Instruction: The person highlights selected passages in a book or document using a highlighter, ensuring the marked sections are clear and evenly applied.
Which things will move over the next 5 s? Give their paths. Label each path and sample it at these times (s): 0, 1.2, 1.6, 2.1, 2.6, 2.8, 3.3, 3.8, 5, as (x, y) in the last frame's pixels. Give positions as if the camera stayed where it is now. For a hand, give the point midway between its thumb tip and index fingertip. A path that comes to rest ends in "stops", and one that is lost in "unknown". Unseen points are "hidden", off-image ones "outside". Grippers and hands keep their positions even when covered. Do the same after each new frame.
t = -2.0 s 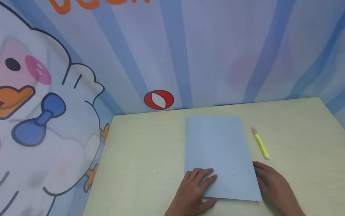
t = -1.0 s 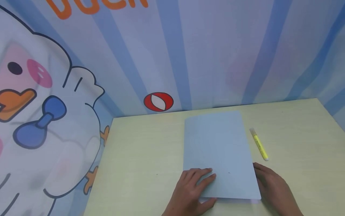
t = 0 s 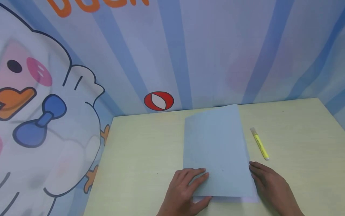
light blue folder: (217, 153) (213, 153) (210, 152) (207, 152) (202, 152) (200, 152) (195, 152) (191, 152) (185, 155)
left hand: (206, 179) (199, 180) (197, 180) (194, 179) (188, 179) (186, 178) (183, 182) (179, 184) (171, 184)

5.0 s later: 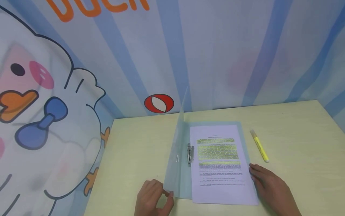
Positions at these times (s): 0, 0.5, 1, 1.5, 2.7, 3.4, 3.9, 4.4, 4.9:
left hand: (171, 186) (169, 182) (166, 184) (164, 184) (157, 191) (156, 194) (155, 193) (154, 192) (153, 191)

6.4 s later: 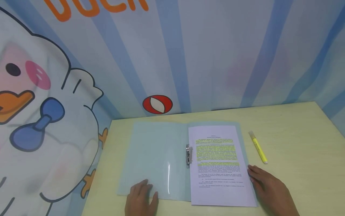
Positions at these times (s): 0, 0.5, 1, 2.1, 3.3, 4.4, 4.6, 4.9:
left hand: (156, 183) (155, 183) (155, 183) (156, 181) (164, 168) (177, 158) (178, 158) (180, 157)

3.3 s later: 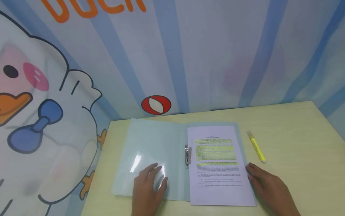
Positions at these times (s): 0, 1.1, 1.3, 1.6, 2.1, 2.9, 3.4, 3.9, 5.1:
left hand: (163, 168) (176, 159) (178, 158) (179, 157) (181, 157) (186, 157) (187, 158) (188, 158) (190, 158)
right hand: (242, 167) (244, 159) (247, 156) (251, 151) (256, 144) (253, 140) (250, 141) (250, 142) (249, 144)

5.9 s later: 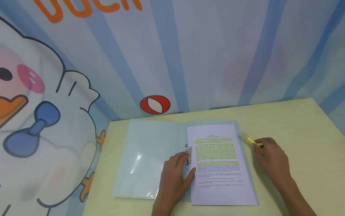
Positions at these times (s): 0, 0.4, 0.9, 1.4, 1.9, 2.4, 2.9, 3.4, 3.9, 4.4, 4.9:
yellow highlighter: (254, 143) (248, 142) (240, 144) (234, 147) (227, 151) (222, 155) (218, 158) (215, 162) (212, 165) (211, 166) (210, 168)
clear highlighter cap: (244, 135) (236, 135) (228, 138) (221, 143) (214, 148) (208, 154) (204, 158) (200, 162) (199, 165) (198, 167) (198, 168)
left hand: (190, 158) (189, 157) (188, 157) (189, 157) (188, 156) (190, 157) (191, 157) (195, 160) (197, 161) stops
right hand: (248, 142) (241, 141) (235, 143) (230, 145) (223, 148) (218, 153) (214, 155) (212, 158) (209, 161) (208, 162) (207, 162)

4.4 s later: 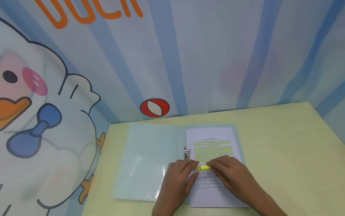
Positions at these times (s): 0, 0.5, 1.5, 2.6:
yellow highlighter: (209, 167) (208, 169) (208, 178) hidden
left hand: (196, 164) (196, 165) (198, 174) unknown
right hand: (206, 163) (205, 164) (204, 172) unknown

